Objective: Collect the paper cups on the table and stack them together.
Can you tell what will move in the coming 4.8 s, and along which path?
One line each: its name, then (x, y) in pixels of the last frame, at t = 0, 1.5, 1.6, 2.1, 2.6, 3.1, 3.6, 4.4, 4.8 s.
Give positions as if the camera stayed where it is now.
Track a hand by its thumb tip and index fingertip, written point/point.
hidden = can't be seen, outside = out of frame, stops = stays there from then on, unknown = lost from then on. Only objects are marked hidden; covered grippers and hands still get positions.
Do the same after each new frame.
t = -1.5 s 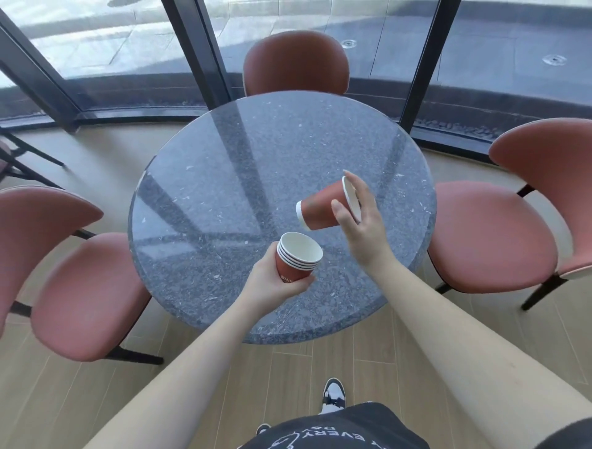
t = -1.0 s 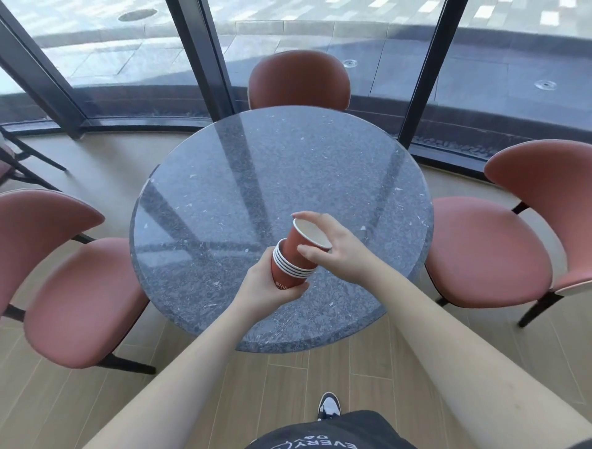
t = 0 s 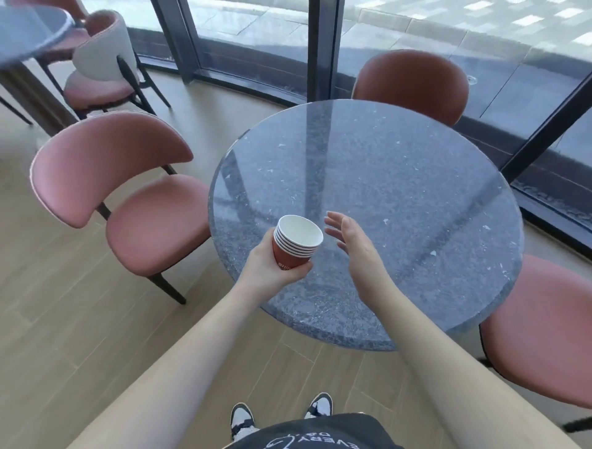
stack of red paper cups: (296, 243) outside outside outside hidden hidden hidden hidden hidden
left hand: (311, 268)/(291, 233) outside outside outside unknown
right hand: (342, 221)/(323, 215) outside outside outside unknown

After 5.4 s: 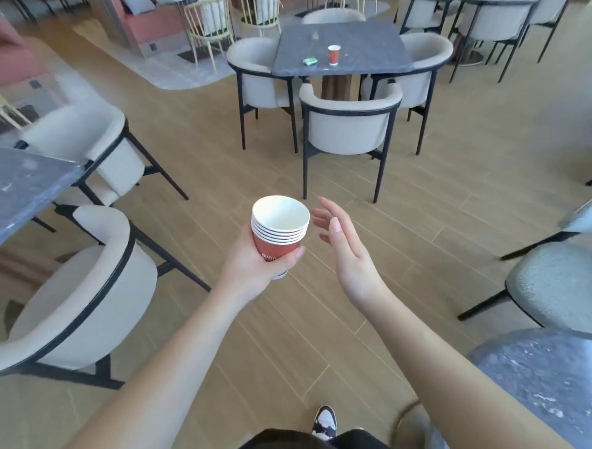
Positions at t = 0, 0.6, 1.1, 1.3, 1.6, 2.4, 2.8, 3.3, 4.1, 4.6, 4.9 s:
stack of red paper cups: (278, 230) (271, 132) (314, 93) (339, 78) (348, 62) (322, 25) (327, 25) (331, 20) (323, 30) stops
red paper cup: (334, 55) (334, 55) (334, 55) (334, 55) (334, 55) (334, 55) (334, 55) (334, 55) (334, 55) (332, 55) (330, 20)
left hand: (304, 253)/(287, 223) (283, 140)/(278, 130) (324, 99)/(318, 92) (349, 84)/(341, 77) (359, 65)/(348, 59) (327, 28)/(320, 23) (334, 31)/(326, 22) (337, 23)/(330, 17) (329, 29)/(321, 29) stops
right hand: (332, 219)/(317, 201) (300, 111)/(296, 108) (343, 74)/(338, 73) (367, 57)/(361, 58) (371, 40)/(364, 43) (338, 9)/(335, 12) (346, 16)/(342, 19) (344, 14)/(340, 17) (328, 53)/(332, 44) (329, 54)/(328, 51) (328, 16)/(328, 11)

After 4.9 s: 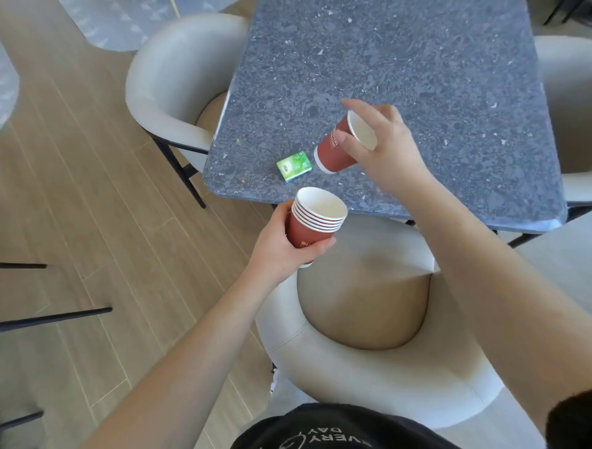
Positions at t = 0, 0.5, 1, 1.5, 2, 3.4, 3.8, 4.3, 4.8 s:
stack of red paper cups: (314, 220) (332, 237) (310, 256) (261, 240) (192, 266) outside outside outside outside
red paper cup: (344, 144) (351, 202) hidden hidden hidden hidden hidden hidden hidden
left hand: (334, 242)/(309, 206) (358, 256)/(330, 213) (343, 281)/(321, 238) (278, 273)/(261, 220) (211, 288)/(194, 242) outside outside outside outside
right hand: (338, 135)/(342, 103) (338, 194)/(330, 163) (313, 229)/(296, 207) (323, 217)/(327, 177) (254, 266)/(253, 217) outside outside outside outside

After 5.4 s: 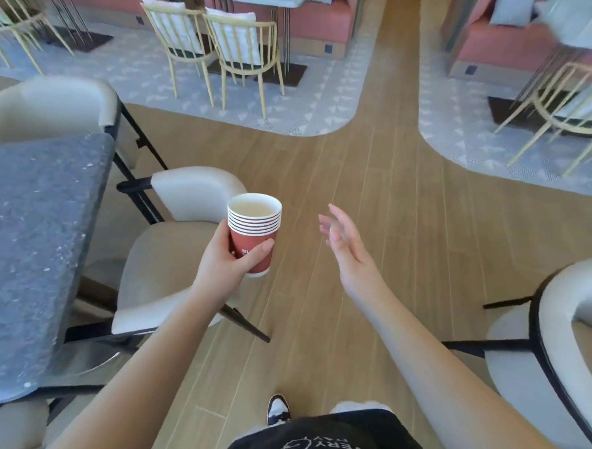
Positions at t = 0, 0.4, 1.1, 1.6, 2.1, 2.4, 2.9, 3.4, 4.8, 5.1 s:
stack of red paper cups: (253, 230) (300, 156) (288, 80) (240, 42) (227, 12) (203, 5) outside outside outside outside
left hand: (270, 243)/(253, 215) (314, 162)/(298, 150) (298, 81)/(286, 75) (250, 42)/(237, 40) (236, 10)/(223, 13) (211, 2)/(198, 7) outside outside outside outside
right hand: (331, 225)/(329, 203) (369, 149)/(363, 142) (329, 65)/(323, 67) (274, 23)/(270, 28) outside/(249, 2) outside outside outside outside outside

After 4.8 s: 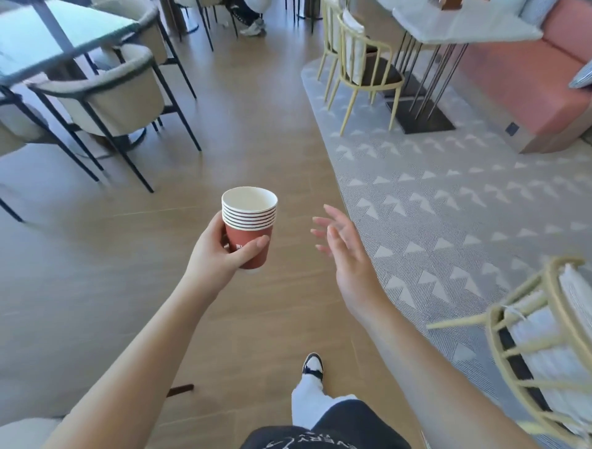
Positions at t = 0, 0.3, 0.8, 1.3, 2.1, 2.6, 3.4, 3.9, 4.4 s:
stack of red paper cups: (249, 223) (263, 143) (250, 80) (247, 44) (261, 3) outside outside outside outside
left hand: (264, 240)/(252, 211) (277, 153)/(263, 137) (260, 86)/(251, 78) (254, 46)/(248, 45) (268, 5)/(262, 5) outside outside outside outside
right hand: (329, 226)/(322, 208) (326, 135)/(320, 125) (295, 81)/(293, 76) (284, 46)/(282, 43) (287, 1)/(285, 0) outside outside outside outside

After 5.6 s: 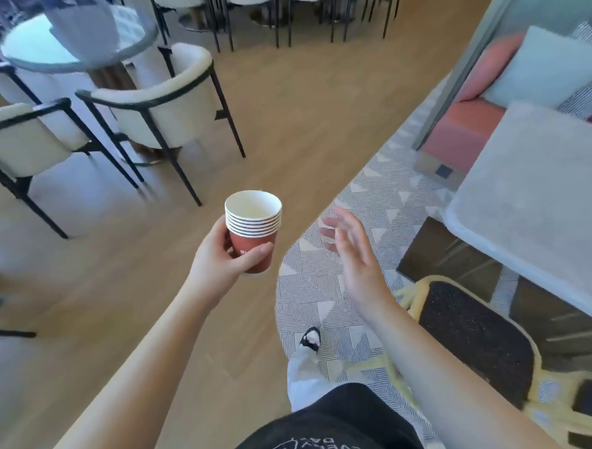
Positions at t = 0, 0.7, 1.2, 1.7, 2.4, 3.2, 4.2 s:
stack of red paper cups: (253, 228) (320, 70) outside outside outside outside outside
left hand: (268, 246)/(251, 213) (331, 77)/(322, 67) (329, 2)/outside outside outside outside outside
right hand: (338, 228)/(331, 209) (370, 72)/(364, 66) (364, 4)/(362, 3) outside outside outside outside

